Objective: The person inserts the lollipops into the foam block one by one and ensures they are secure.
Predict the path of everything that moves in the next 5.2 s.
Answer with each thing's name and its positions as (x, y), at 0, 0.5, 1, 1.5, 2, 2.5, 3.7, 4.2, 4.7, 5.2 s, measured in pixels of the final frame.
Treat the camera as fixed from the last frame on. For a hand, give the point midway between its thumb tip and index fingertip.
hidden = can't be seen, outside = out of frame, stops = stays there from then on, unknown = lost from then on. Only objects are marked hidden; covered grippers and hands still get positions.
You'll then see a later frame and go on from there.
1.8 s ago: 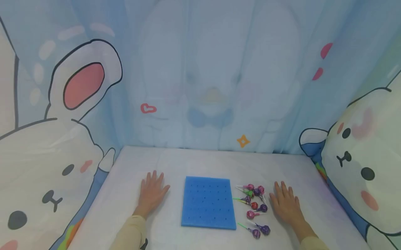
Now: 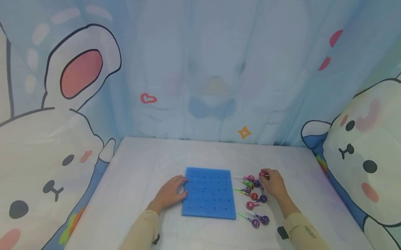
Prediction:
pink lollipop with white stick: (263, 174) (232, 161) (205, 164) (202, 166) (197, 169) stops
right hand: (271, 172) (241, 158) (216, 161) (212, 163) (206, 166) (207, 166) (241, 166) (265, 173) (268, 179) (266, 180)

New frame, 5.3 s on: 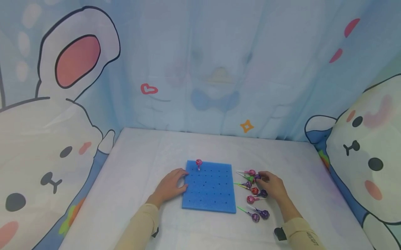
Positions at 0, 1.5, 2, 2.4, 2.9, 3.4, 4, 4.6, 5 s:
purple lollipop with white stick: (258, 177) (244, 159) (227, 155) (219, 156) (216, 158) (212, 161) stops
right hand: (267, 175) (252, 155) (237, 153) (228, 154) (225, 156) (222, 160) (222, 161) (227, 160) (244, 160)

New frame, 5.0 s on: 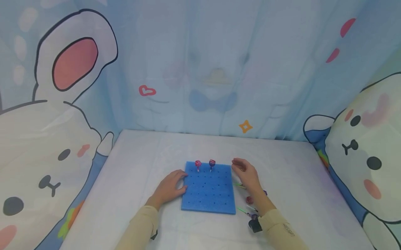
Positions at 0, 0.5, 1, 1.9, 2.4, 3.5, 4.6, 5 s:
pink lollipop with white stick: (251, 173) (251, 173) (251, 173) (253, 165) (249, 158) (231, 158) (229, 163) (230, 163)
right hand: (243, 161) (264, 164) (265, 169) (262, 161) (257, 155) (240, 157) (238, 160) (246, 156)

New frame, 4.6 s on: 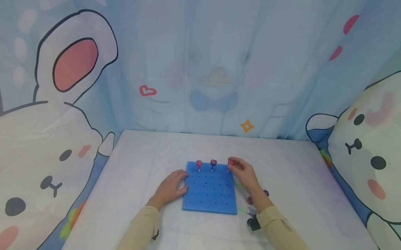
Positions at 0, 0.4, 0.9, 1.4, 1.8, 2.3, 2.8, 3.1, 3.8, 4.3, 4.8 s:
green lollipop with white stick: (253, 180) (253, 180) (253, 180) (253, 180) (254, 179) (257, 172) (252, 162) (243, 160) (217, 166) (208, 166) (206, 166)
right hand: (239, 160) (247, 156) (261, 163) (264, 173) (262, 175) (264, 167) (260, 158) (252, 156) (224, 162) (216, 163) (215, 163)

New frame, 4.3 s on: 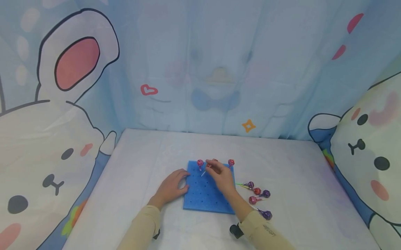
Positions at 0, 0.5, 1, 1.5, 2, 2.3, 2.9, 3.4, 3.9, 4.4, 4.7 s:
purple-pink lollipop with green stick: (251, 185) (251, 185) (251, 185) (251, 185) (251, 185) (251, 185) (251, 185) (251, 185) (252, 184) (253, 170) (249, 167)
right hand: (217, 163) (216, 163) (215, 163) (213, 164) (216, 165) (221, 169) (254, 167) (261, 173) (260, 180) (259, 167) (256, 164)

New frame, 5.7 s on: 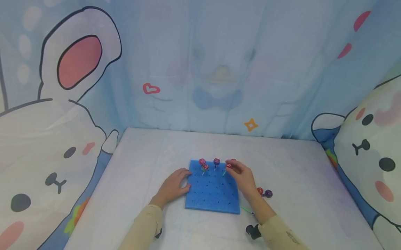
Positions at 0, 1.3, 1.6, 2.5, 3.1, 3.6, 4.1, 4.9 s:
dark purple lollipop with white stick: (268, 194) (268, 194) (268, 194) (268, 194) (268, 194) (268, 194) (270, 193) (268, 175)
right hand: (237, 163) (234, 165) (234, 165) (242, 162) (266, 169) (278, 183) (278, 188) (275, 171)

